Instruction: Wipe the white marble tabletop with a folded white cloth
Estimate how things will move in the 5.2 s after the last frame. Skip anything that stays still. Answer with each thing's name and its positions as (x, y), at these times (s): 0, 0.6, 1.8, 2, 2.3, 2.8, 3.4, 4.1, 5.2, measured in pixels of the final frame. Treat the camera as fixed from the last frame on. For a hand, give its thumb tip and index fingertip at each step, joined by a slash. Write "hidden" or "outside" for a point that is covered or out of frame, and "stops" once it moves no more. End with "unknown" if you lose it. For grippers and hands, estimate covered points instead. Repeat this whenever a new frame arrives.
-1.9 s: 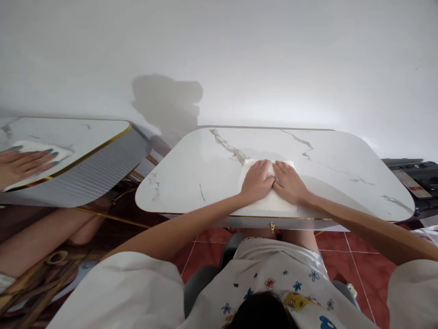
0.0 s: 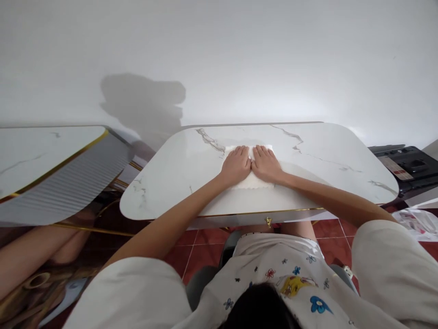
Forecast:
folded white cloth: (249, 167) (277, 189) (270, 132) (270, 134) (271, 147) (278, 193) (295, 156) (285, 131) (287, 194)
left hand: (248, 159)/(251, 153) (275, 176)/(279, 167) (267, 121)/(269, 126) (267, 125)/(271, 126) (269, 138)/(272, 137) (278, 180)/(278, 166) (291, 144)/(295, 145) (284, 120)/(286, 126) (284, 181)/(287, 165)
right hand: (253, 162)/(254, 149) (281, 179)/(276, 164) (271, 122)/(271, 124) (272, 127)/(271, 122) (274, 141)/(274, 132) (282, 182)/(281, 165) (297, 148)/(294, 139) (288, 122)/(284, 123) (290, 181)/(287, 166)

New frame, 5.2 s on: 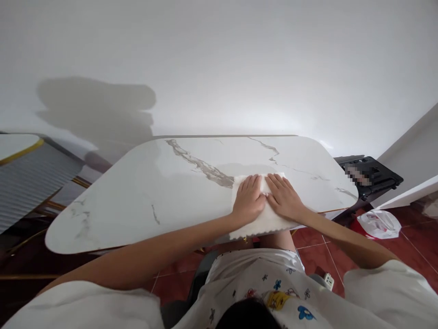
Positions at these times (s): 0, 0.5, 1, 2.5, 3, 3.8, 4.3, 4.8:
folded white cloth: (264, 205) (291, 194) (272, 150) (287, 196) (302, 179) (282, 143) (286, 154) (295, 195)
left hand: (261, 192)/(263, 176) (290, 182)/(289, 171) (271, 140)/(274, 139) (285, 185)/(282, 169) (300, 166)/(299, 161) (281, 133)/(281, 136) (285, 146)/(285, 143) (294, 185)/(291, 171)
right hand: (266, 192)/(263, 176) (291, 182)/(286, 168) (273, 142)/(271, 137) (288, 185)/(282, 171) (302, 168)/(296, 158) (284, 134)/(280, 135) (287, 147)/(284, 141) (298, 184)/(292, 170)

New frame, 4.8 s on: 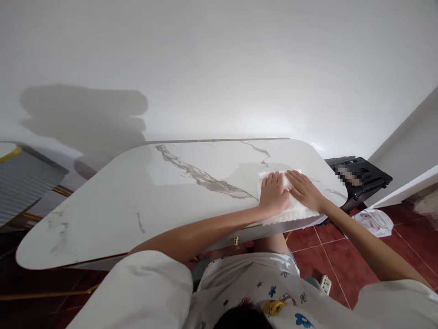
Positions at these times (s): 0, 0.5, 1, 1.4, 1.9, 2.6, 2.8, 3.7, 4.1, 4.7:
folded white cloth: (286, 197) (308, 189) (291, 154) (282, 146) (285, 150) (299, 194) (312, 197) (301, 156) (290, 146) (296, 153)
left hand: (285, 187)/(282, 174) (307, 177)/(305, 166) (291, 147)/(289, 143) (284, 139)/(283, 139) (285, 144)/(284, 139) (299, 182)/(292, 169) (313, 187)/(304, 173) (303, 148)/(300, 144) (292, 138)/(290, 138) (298, 147)/(295, 142)
right hand: (288, 187)/(283, 172) (310, 177)/(303, 165) (293, 148)/(288, 142) (286, 139)/(282, 136) (287, 145)/(285, 139) (300, 182)/(294, 168) (314, 187)/(305, 172) (302, 149)/(299, 143) (293, 139)/(290, 138) (298, 146)/(295, 141)

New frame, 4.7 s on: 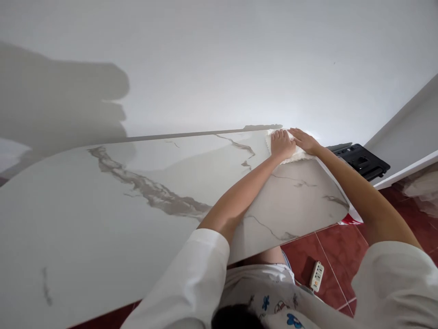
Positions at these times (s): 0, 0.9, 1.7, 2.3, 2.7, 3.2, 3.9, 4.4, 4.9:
folded white cloth: (289, 147) (267, 227) outside (57, 176) (77, 163) (13, 207) outside (84, 214) (115, 161)
left hand: (291, 139)/(287, 133) (267, 224)/(265, 195) outside (38, 162)/(68, 150) (60, 145)/(89, 142) outside/(34, 172) outside (61, 199)/(90, 178) (98, 148)/(115, 138)
right hand: (291, 138)/(287, 131) (269, 221)/(263, 193) outside (38, 166)/(65, 152) (57, 148)/(80, 145) outside/(30, 172) outside (63, 206)/(91, 180) (98, 152)/(117, 140)

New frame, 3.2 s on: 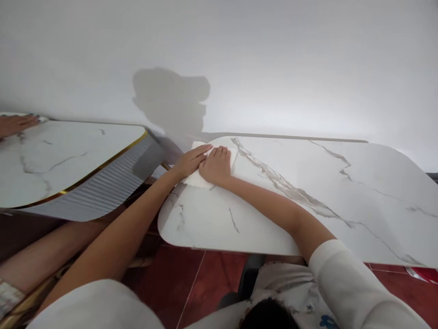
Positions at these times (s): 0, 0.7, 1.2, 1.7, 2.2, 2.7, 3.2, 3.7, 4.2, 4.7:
folded white cloth: (207, 165) (199, 222) (235, 179) (242, 148) (243, 145) (226, 189) (242, 218) (263, 162) (261, 144) (261, 152)
left hand: (207, 154)/(212, 147) (203, 206)/(208, 188) (233, 167)/(238, 157) (239, 138)/(243, 133) (240, 136)/(245, 132) (224, 175)/(230, 163) (245, 200)/(245, 183) (260, 151)/(263, 144) (261, 133)/(262, 139) (261, 144)/(263, 138)
right hand: (204, 159)/(216, 147) (200, 216)/(213, 190) (234, 171)/(241, 158) (240, 141)/(246, 135) (242, 139)/(246, 134) (225, 181)/(233, 164) (246, 212)/(249, 187) (263, 155)/(265, 145) (263, 136)/(264, 138) (262, 147)/(265, 137)

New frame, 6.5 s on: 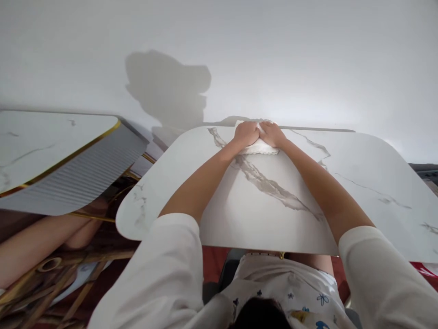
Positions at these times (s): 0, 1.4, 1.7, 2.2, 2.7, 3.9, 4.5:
folded white cloth: (258, 139) (256, 215) (285, 219) (282, 159) (278, 138) (283, 213) (310, 178)
left hand: (257, 129)/(260, 131) (258, 199)/(260, 181) (287, 201)/(288, 184) (282, 148)/(285, 146) (277, 127)/(279, 131) (285, 198)/(284, 178) (316, 165)/(313, 163)
right hand: (259, 131)/(259, 126) (261, 208)/(262, 183) (290, 209)/(287, 185) (284, 152)/(283, 140) (279, 129)/(279, 127) (287, 203)/(282, 180) (314, 169)/(311, 156)

